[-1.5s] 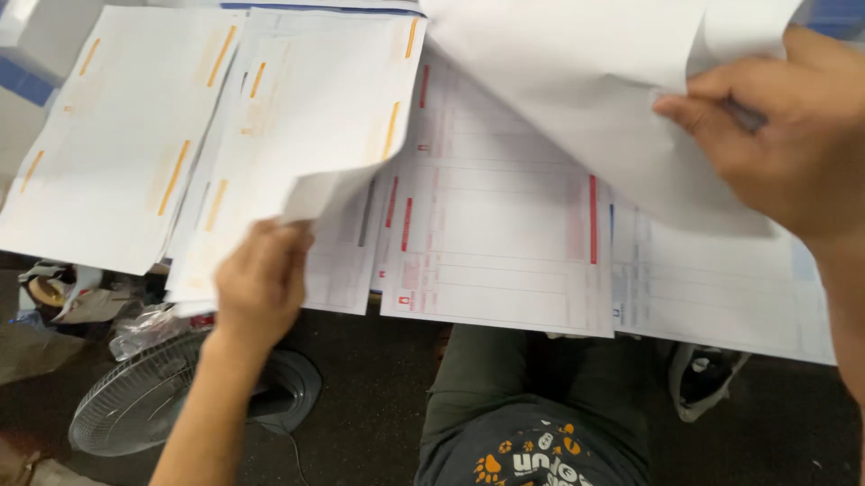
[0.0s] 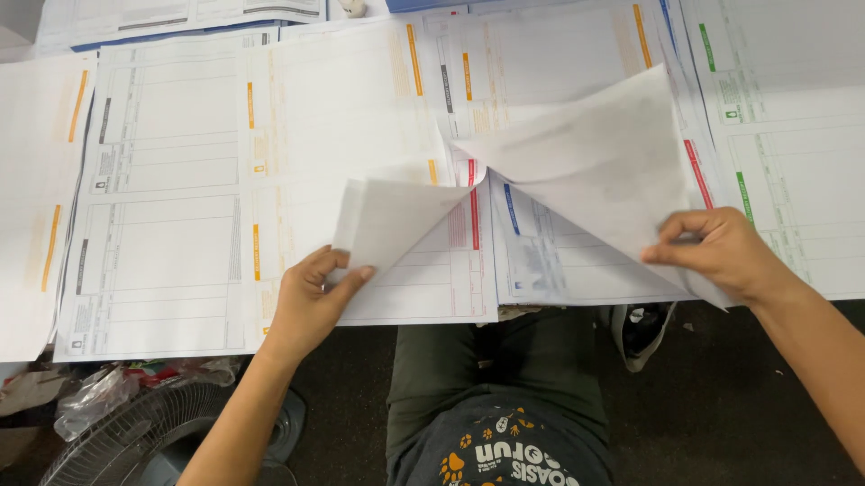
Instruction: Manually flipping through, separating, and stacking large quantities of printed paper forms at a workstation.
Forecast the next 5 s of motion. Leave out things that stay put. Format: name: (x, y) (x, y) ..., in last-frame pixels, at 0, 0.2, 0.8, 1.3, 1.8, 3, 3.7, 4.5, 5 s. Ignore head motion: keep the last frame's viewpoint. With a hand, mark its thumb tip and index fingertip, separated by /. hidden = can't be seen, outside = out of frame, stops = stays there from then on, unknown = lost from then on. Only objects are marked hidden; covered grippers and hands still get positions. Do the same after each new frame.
bundle of collated forms with orange-printed top sheet: (347, 169) (351, 152) (404, 188) (529, 164) (586, 157) (635, 178) (552, 196) (574, 279) (598, 280)
bundle of collated forms with orange top sheet and red-marked edge: (581, 149) (609, 150) (680, 169) (806, 136) (810, 140) hidden (745, 149) (663, 161) (639, 155)
left hand: (369, 276)/(363, 279) (342, 261)/(334, 262) (434, 323)/(440, 306) (565, 305)/(568, 289) (624, 279)/(618, 275) (664, 355)/(665, 323) (639, 317)/(638, 306) (635, 317)/(642, 308) (666, 349)/(688, 336)
right hand: (646, 263)/(658, 260) (710, 195)/(709, 200) (704, 325)/(700, 296) (803, 287)/(826, 255) (858, 289)/outside unknown

